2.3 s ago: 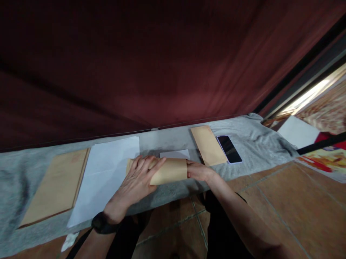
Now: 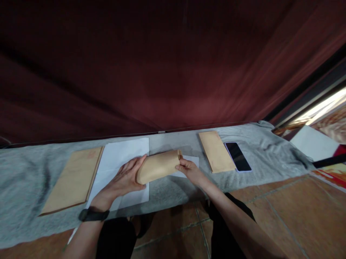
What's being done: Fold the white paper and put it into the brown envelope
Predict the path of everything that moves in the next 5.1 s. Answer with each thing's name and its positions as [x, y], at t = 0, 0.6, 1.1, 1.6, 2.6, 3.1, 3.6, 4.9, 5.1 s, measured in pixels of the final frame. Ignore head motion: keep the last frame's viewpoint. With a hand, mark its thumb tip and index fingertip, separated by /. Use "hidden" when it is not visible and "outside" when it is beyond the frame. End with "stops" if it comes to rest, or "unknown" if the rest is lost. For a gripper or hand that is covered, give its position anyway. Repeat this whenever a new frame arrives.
brown envelope: [155, 168] [151, 168] [147, 168] [144, 163] [141, 163] [141, 164] [141, 164] [145, 161] [154, 162]
folded white paper: [185, 165] [185, 165] [185, 165] [182, 165] [176, 169] [176, 170] [180, 168] [192, 156] [202, 145]
left hand: [141, 183]/[144, 155] [143, 184]/[145, 157] [152, 175]/[156, 152] [150, 173]/[151, 149] [157, 173]/[151, 148] [186, 185]/[183, 163] [182, 182]/[174, 165] [154, 171]/[150, 146] [159, 172]/[159, 147]
right hand: [175, 168]/[176, 171] [173, 169]/[174, 172] [180, 160]/[177, 163] [179, 167]/[180, 156] [180, 169]/[180, 157] [181, 169]/[179, 158] [189, 169]/[192, 156] [197, 157]/[197, 158] [198, 154]/[199, 151]

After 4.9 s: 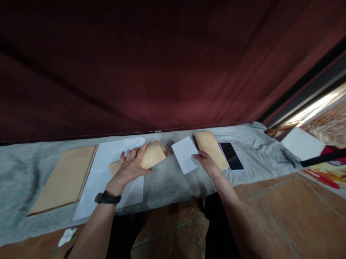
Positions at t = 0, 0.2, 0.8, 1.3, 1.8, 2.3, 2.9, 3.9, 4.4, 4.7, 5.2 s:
brown envelope: [140, 160] [148, 161] [152, 158] [153, 159] [153, 159] [154, 159] [153, 158] [159, 156] [160, 157] [161, 158] [171, 146]
folded white paper: [185, 155] [193, 145] [192, 144] [192, 143] [192, 144] [188, 144] [183, 145] [183, 150] [183, 152] [182, 153] hidden
left hand: [149, 170]/[145, 145] [154, 171]/[154, 146] [159, 167]/[159, 146] [159, 167]/[160, 146] [160, 167]/[162, 147] [160, 168]/[161, 146] [161, 166]/[159, 145] [163, 165]/[166, 147] [163, 165]/[169, 149] [163, 166]/[170, 149] [167, 162]/[160, 147]
right hand: [192, 157]/[192, 157] [192, 154]/[194, 151] [190, 151]/[191, 147] [191, 150]/[191, 148] [190, 150]/[191, 148] [185, 153]/[186, 152] [195, 149]/[195, 152] [183, 156]/[181, 164] [182, 158]/[184, 166] [181, 159]/[182, 166] [190, 153]/[192, 162]

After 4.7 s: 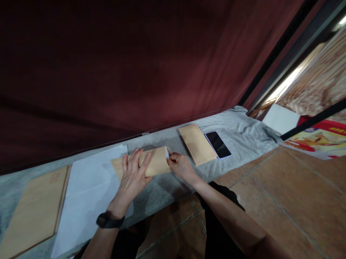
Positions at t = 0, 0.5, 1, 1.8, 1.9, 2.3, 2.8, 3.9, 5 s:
brown envelope: [142, 165] [150, 150] [145, 154] [146, 157] [146, 157] [147, 156] [148, 156] [156, 159] [157, 160]
left hand: [149, 171]/[150, 153] [151, 168]/[138, 153] [143, 161]/[148, 159] [155, 164]/[153, 160] [155, 164]/[154, 160] [156, 164]/[154, 161] [156, 164]/[154, 160] [157, 169]/[154, 168] [154, 159]/[152, 149]
right hand: [167, 160]/[168, 167] [174, 152]/[177, 162] [167, 159]/[170, 168] unknown

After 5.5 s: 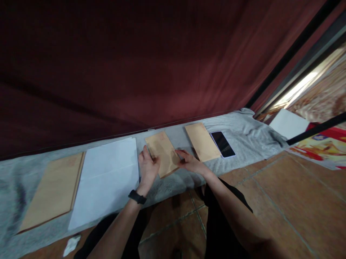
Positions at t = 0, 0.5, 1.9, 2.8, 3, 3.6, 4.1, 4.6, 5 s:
left hand: [161, 157]/[152, 147] [170, 171]/[170, 162] [164, 172]/[166, 171] [164, 172]/[166, 170] [164, 173]/[167, 171] [164, 174]/[167, 170] [167, 175]/[170, 170] [165, 175]/[172, 171] [175, 153]/[174, 144]
right hand: [178, 164]/[173, 153] [179, 167]/[173, 155] [177, 173]/[173, 170] [178, 172]/[174, 171] [176, 172]/[174, 171] [177, 172]/[173, 171] [180, 172]/[174, 171] [175, 170]/[171, 163] [172, 169]/[172, 158]

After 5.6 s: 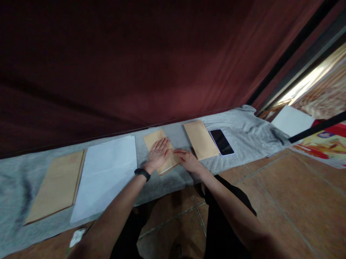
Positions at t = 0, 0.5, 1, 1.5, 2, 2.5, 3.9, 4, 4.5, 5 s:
left hand: [170, 151]/[170, 141] [173, 173]/[175, 162] [167, 170]/[173, 163] [163, 169]/[169, 162] [160, 172]/[164, 163] [172, 183]/[166, 166] [166, 149]/[165, 141] [166, 156]/[167, 147] [169, 184]/[168, 169] [164, 180]/[162, 169]
right hand: [179, 158]/[170, 155] [185, 163]/[174, 159] [179, 162]/[174, 160] [169, 176]/[165, 167] [168, 183]/[164, 170] [171, 175]/[170, 162] [171, 174]/[170, 161] [171, 174]/[170, 161] [172, 173]/[172, 159] [169, 181]/[166, 166]

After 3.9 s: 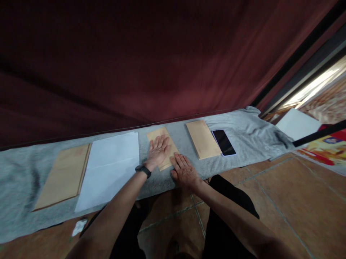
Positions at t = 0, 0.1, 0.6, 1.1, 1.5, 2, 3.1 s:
brown envelope: [163, 147] [162, 148] [162, 148] [164, 148] [163, 148] [163, 137] [165, 150]
left hand: [168, 147]/[168, 138] [168, 154]/[169, 145] [170, 181]/[169, 166] [165, 177]/[163, 166] [162, 166]/[154, 157] [162, 155]/[161, 149] [156, 162]/[155, 158]
right hand: [172, 172]/[171, 158] [172, 171]/[171, 158] [173, 171]/[174, 157] [169, 177]/[168, 163] [170, 173]/[168, 161] [177, 156]/[174, 151] [170, 179]/[168, 164]

